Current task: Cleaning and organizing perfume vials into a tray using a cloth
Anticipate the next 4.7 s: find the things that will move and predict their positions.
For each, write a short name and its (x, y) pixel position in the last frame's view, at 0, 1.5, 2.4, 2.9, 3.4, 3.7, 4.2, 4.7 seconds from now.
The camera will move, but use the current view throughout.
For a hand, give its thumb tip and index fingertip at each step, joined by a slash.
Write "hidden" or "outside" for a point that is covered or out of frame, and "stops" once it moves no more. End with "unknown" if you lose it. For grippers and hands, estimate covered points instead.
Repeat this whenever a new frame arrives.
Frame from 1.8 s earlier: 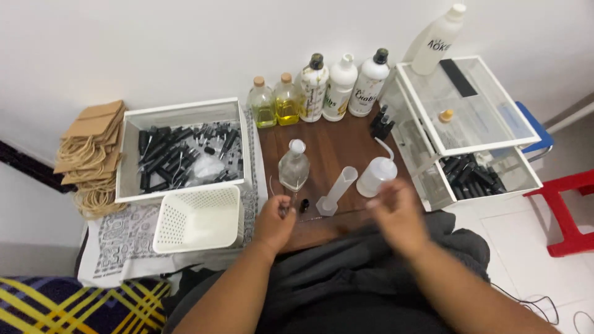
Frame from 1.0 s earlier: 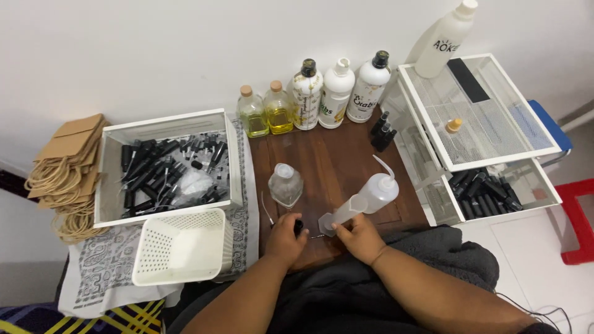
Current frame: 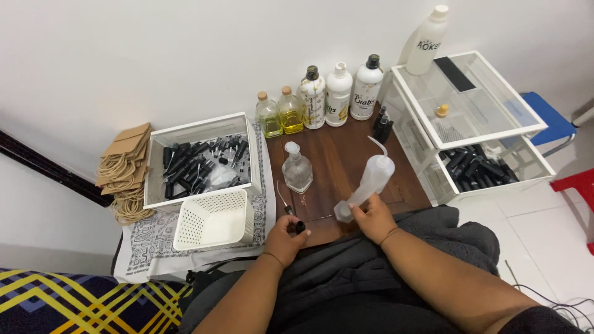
translucent plastic measuring cylinder: (362, 194) (387, 212) (340, 172) (340, 177) (328, 190) (319, 193) (326, 182) (328, 176)
black perfume vial: (296, 227) (330, 209) (300, 216) (301, 217) (306, 223) (308, 230) (306, 233) (304, 233)
left hand: (309, 231)/(298, 224) (337, 217)/(332, 202) (307, 224)/(304, 210) (307, 226)/(304, 212) (313, 232)/(309, 215) (316, 239)/(312, 222) (313, 245)/(309, 226) (310, 244)/(307, 227)
right hand: (354, 206)/(359, 201) (381, 217)/(391, 209) (331, 183)/(338, 173) (337, 187)/(335, 171) (327, 201)/(321, 175) (318, 209)/(310, 185) (328, 200)/(318, 185) (335, 190)/(317, 181)

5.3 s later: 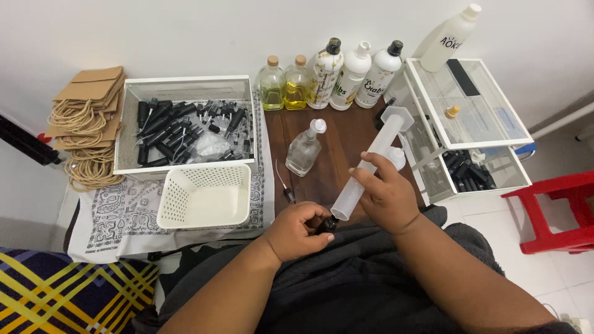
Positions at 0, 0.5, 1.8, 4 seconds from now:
translucent plastic measuring cylinder: (370, 164) (370, 164) (375, 158) (374, 177)
left hand: (333, 237)/(328, 218) (332, 238)/(329, 218) (331, 238)/(328, 219) outside
right hand: (362, 183)/(349, 171) (364, 181)/(350, 171) (364, 180)/(349, 177) (353, 202)/(358, 195)

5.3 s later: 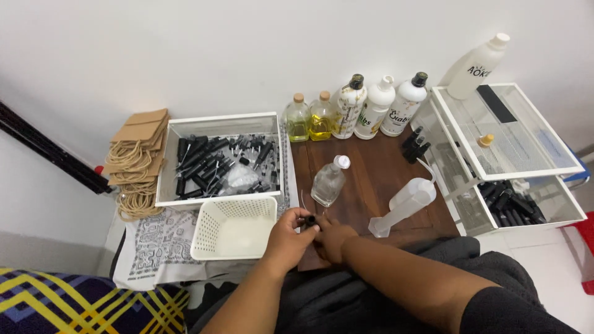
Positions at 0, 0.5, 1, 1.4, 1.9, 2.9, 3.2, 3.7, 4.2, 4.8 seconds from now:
black perfume vial: (305, 222) (304, 223) (315, 240) (318, 246) (330, 253) (338, 271) (330, 265) (334, 267) (335, 257) (333, 260)
black spray pump with dip tube: hidden (333, 236) (379, 243) (401, 260) (388, 274) hidden hidden hidden hidden hidden
left hand: (316, 227)/(307, 215) (317, 230)/(306, 219) (329, 247)/(319, 233) (334, 256)/(322, 243) (345, 262)/(334, 247) (341, 279)/(356, 264) (346, 271)/(343, 253) (351, 271)/(343, 257) (345, 260)/(340, 254) (346, 267)/(339, 252)
right hand: (319, 251)/(311, 231) (334, 242)/(330, 231) (384, 231)/(370, 224) (395, 245)/(378, 237) (376, 258)/(363, 249) (347, 272)/(346, 268) (335, 258)/(344, 258) (340, 267)/(341, 259) (339, 260)/(344, 250) (339, 256)/(358, 263)

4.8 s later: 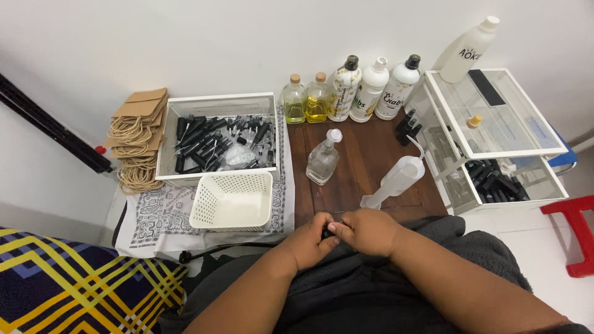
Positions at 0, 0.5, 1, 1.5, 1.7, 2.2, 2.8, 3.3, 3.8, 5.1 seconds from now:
black perfume vial: (327, 231) (329, 226) (330, 227) (328, 243) (326, 243) (323, 233) (333, 257) (339, 243) (337, 228) (292, 210)
left hand: (339, 237)/(333, 225) (328, 226)/(331, 227) (340, 234)/(334, 225) (335, 250)/(334, 241) (336, 251)/(331, 243) (338, 238)/(336, 234) (338, 280)/(341, 264) (363, 262)/(356, 254) (335, 221)/(337, 198) (305, 220)/(304, 211)
right hand: (332, 225)/(350, 234) (336, 225)/(329, 218) (332, 226)/(344, 223) (332, 246)/(338, 235) (323, 238)/(339, 240) (327, 233)/(324, 220) (329, 270)/(317, 224) (310, 242)/(294, 239) (313, 222)/(302, 219) (365, 227)/(350, 209)

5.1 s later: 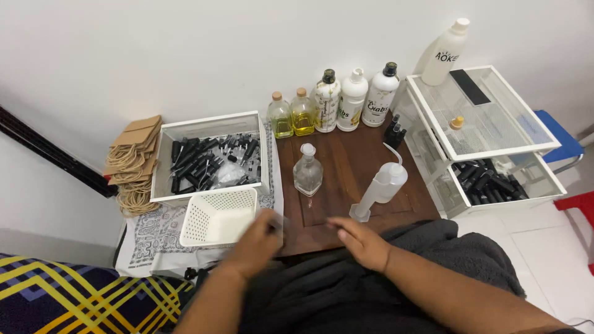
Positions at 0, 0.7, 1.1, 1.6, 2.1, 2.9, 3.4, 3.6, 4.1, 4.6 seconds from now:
black perfume vial: (274, 225) (211, 214) stops
left hand: (281, 236)/(281, 226) (217, 210)/(202, 205) (208, 205)/(192, 204) (193, 194)/(190, 210) (201, 192)/(200, 193) (207, 181)/(207, 174) (221, 186)/(205, 171) (223, 190)/(210, 174) (215, 176)/(209, 169) (209, 173)/(209, 164)
right hand: (342, 239)/(329, 221) (335, 245)/(333, 241) (333, 241)/(331, 239) (336, 245)/(335, 243) (334, 255)/(329, 233) (338, 269)/(328, 236) stops

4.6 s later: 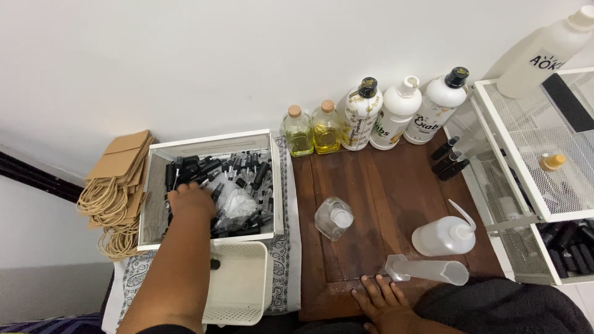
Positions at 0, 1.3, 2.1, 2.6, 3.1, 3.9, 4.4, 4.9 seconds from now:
bunch of black spray vials: hidden hidden (202, 247) (195, 254) (212, 258) (212, 261) (225, 260) (196, 300)
left hand: (207, 207)/(208, 192) (221, 218)/(223, 197) (211, 246)/(201, 239) (204, 250)/(198, 248) (223, 254)/(218, 253) (228, 254)/(213, 254) (235, 252)/(218, 235) (248, 298)/(236, 255)

